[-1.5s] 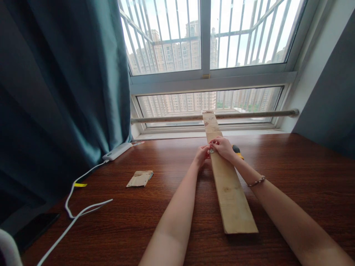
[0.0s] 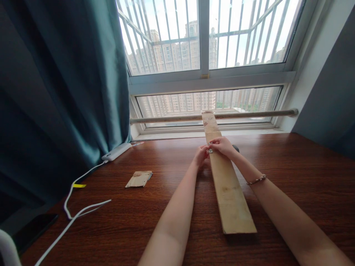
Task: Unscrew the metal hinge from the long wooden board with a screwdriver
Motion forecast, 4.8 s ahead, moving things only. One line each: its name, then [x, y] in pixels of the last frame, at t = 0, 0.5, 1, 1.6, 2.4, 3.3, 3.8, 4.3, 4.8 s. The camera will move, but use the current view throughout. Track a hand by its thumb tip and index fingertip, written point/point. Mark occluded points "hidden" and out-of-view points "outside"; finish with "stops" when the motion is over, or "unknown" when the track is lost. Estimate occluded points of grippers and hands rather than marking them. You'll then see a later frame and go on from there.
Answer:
small metal hinge: [210, 151] [210, 151] [210, 150] [206, 148] hidden [144, 171] hidden hidden hidden
small metal screw: hidden [209, 143] [214, 137] [214, 137] [214, 137] [160, 177] [153, 176] stops
left hand: [211, 147]/[211, 148] [211, 147]/[211, 149] [211, 146]/[212, 148] [206, 145]/[203, 147] [198, 145]/[201, 146] [149, 169]/[146, 168] [144, 171]/[143, 171] stops
right hand: [209, 146]/[208, 146] [209, 144]/[209, 142] [213, 137]/[213, 137] [214, 137]/[214, 137] [214, 137]/[214, 137] [155, 178]/[165, 178] [152, 177]/[153, 178] [156, 174]/[153, 174] [157, 173]/[153, 173]

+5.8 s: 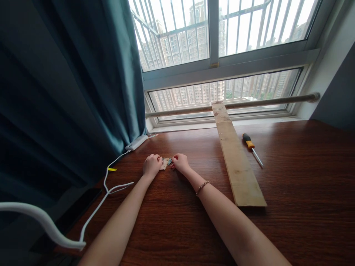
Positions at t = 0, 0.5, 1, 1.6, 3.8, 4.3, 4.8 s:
black and orange screwdriver: [251, 146] [251, 146] [251, 146] [251, 146] [251, 145] [253, 144] [221, 159]
long wooden board: [232, 150] [232, 150] [232, 150] [234, 150] hidden hidden [144, 143]
left hand: [161, 157]/[160, 158] [165, 156]/[166, 151] [191, 164]/[193, 158] [224, 143]/[229, 147] unknown
right hand: [173, 159]/[170, 160] [170, 156]/[170, 156] [251, 160]/[246, 158] [248, 162]/[243, 164] [257, 161]/[252, 157] [263, 157]/[262, 154] [249, 172]/[244, 167]

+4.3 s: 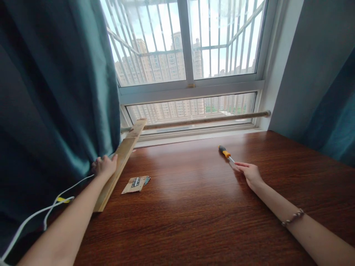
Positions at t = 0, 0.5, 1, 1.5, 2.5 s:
black and orange screwdriver: [227, 155] [199, 173] [166, 181] [152, 178] [154, 176]
right hand: [236, 166]/[235, 163] [223, 183]/[219, 178] [222, 175]/[216, 180] stops

